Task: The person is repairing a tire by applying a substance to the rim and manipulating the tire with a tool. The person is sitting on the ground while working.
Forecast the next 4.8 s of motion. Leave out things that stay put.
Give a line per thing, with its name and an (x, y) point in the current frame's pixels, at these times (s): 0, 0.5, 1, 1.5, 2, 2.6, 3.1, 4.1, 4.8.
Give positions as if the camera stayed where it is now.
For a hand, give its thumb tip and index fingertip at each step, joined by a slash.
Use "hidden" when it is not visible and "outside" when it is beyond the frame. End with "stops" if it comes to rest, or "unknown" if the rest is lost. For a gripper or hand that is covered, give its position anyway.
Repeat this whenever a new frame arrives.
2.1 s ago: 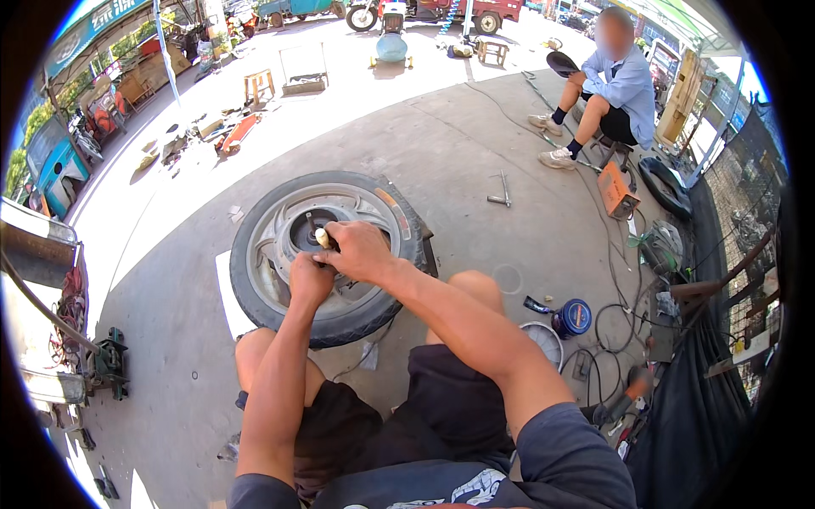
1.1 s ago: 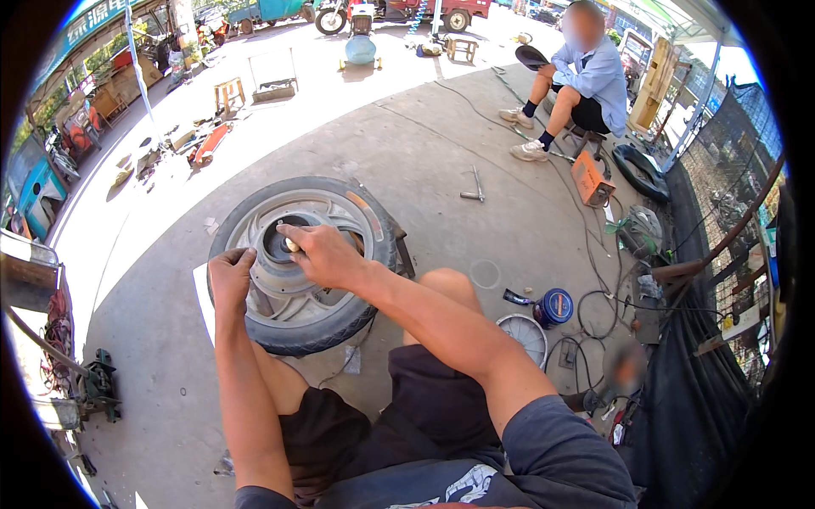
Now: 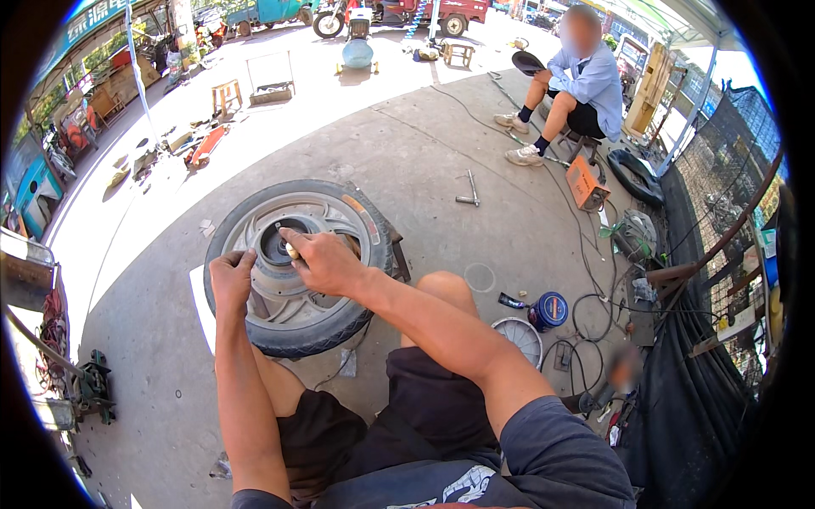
cream-handled screwdriver: (293, 253) (293, 249) (296, 250) (296, 251) (294, 253) (300, 255) (299, 247) (306, 243) (295, 247)
right hand: (293, 263)/(284, 231) (293, 261)/(283, 226) (295, 262)/(282, 230) (293, 265)/(285, 234) (292, 263)/(282, 233) (297, 260)/(285, 235) (296, 253)/(288, 227) (297, 255)/(309, 238) (291, 261)/(303, 244)

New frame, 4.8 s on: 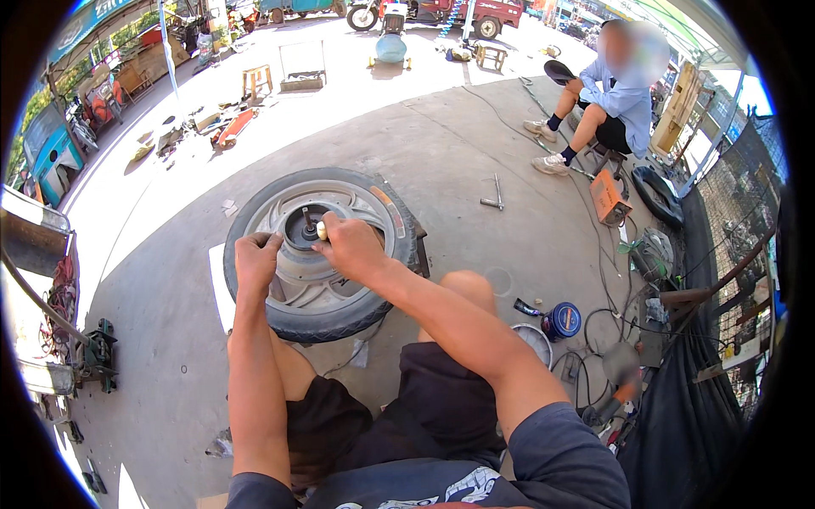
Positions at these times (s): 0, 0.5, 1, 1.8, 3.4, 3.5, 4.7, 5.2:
right hand: (317, 246)/(330, 231) (318, 246)/(315, 213) (320, 244)/(317, 210) (317, 248)/(330, 234) (325, 240)/(326, 220) (325, 241)/(325, 221) (318, 244)/(316, 217) (317, 245)/(316, 225)

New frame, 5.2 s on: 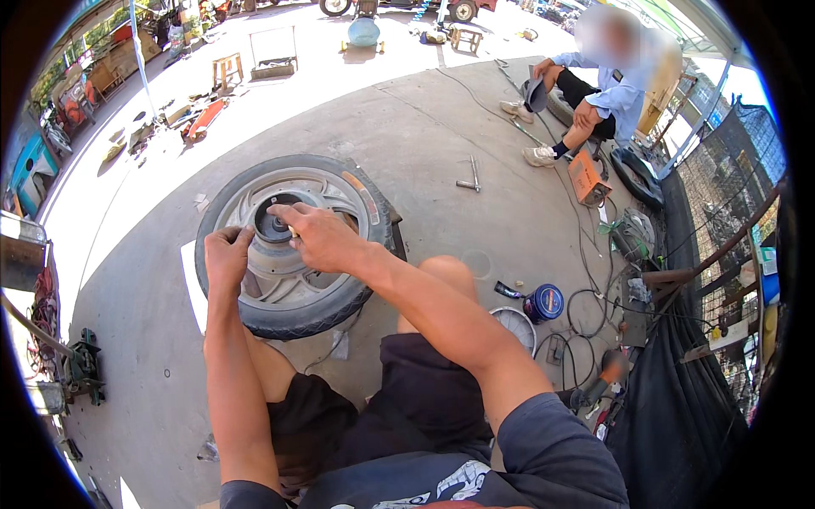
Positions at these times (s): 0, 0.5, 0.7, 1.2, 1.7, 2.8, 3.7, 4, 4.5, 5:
right hand: (286, 237)/(284, 216) (283, 244)/(290, 221) (284, 244)/(283, 216) (287, 242)/(289, 216) (295, 238)/(293, 211) (292, 236)/(288, 203) (290, 241)/(295, 221) (288, 242)/(298, 223) stops

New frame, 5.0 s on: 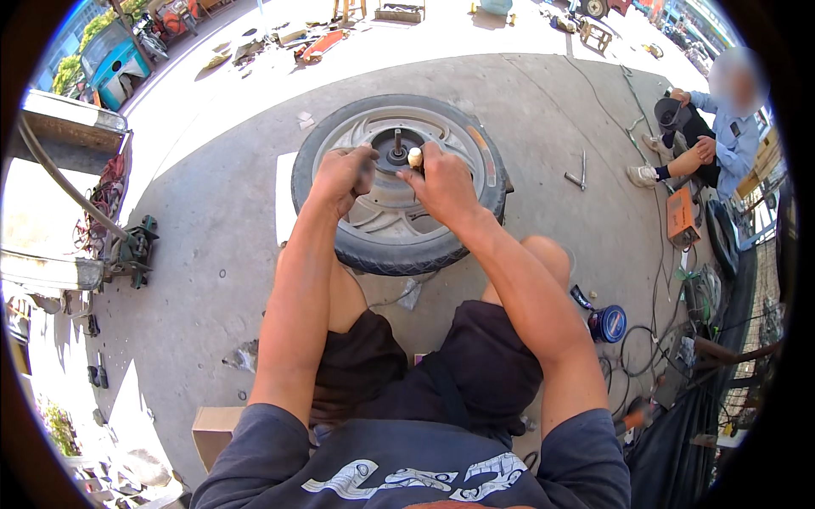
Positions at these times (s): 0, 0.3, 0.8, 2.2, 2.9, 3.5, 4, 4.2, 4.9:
cream-handled screwdriver: (415, 162) (416, 164) (417, 162) (449, 145) (448, 148) (441, 146) (411, 149) (396, 151) (375, 160)
left hand: (367, 145)/(376, 157) (368, 151)/(376, 156) (364, 168)/(375, 156) (390, 162)/(399, 160) (397, 168)/(404, 167) (396, 172)/(392, 178) (380, 191)/(377, 189) (373, 199)/(374, 192) (366, 199)/(369, 193)
right hand: (403, 173)/(425, 163) (406, 175)/(424, 162) (404, 174)/(428, 163) (455, 130)/(457, 136) (452, 134)/(455, 139) (443, 133)/(445, 138) (399, 151)/(416, 149) (384, 162)/(403, 154) (368, 172)/(383, 162)

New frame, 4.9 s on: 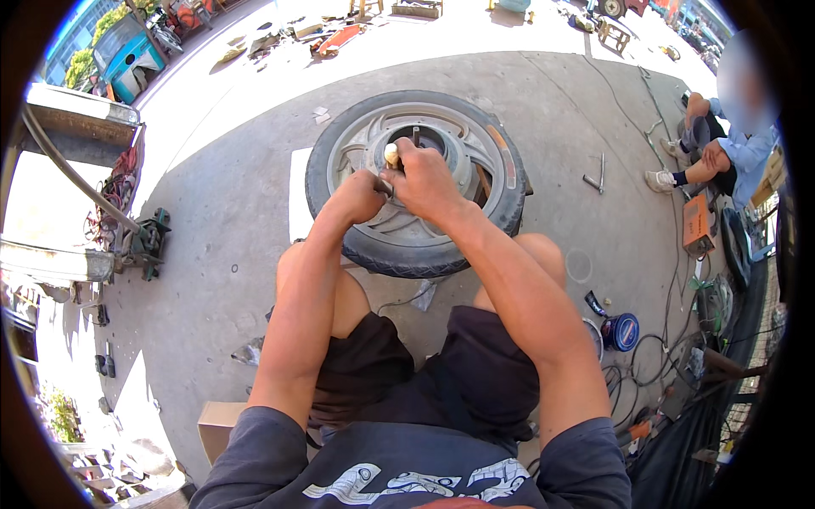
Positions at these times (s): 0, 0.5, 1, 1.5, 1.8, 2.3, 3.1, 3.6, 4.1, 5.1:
cream-handled screwdriver: (391, 159) (378, 153) (376, 152) (386, 153) (382, 159) (389, 157) (384, 161) (381, 161) stops
left hand: (382, 198)/(384, 191) (357, 170)/(360, 168) (378, 148)/(372, 151) (387, 148)/(382, 147) (381, 148)/(377, 148) (386, 153)/(385, 151) (383, 153)/(376, 151) stops
right hand: (384, 171)/(399, 160) (374, 173)/(390, 154) (368, 177)/(385, 156) (378, 174)/(388, 160) (377, 178)/(388, 168) (383, 173)/(394, 165) (378, 179)/(389, 168) stops

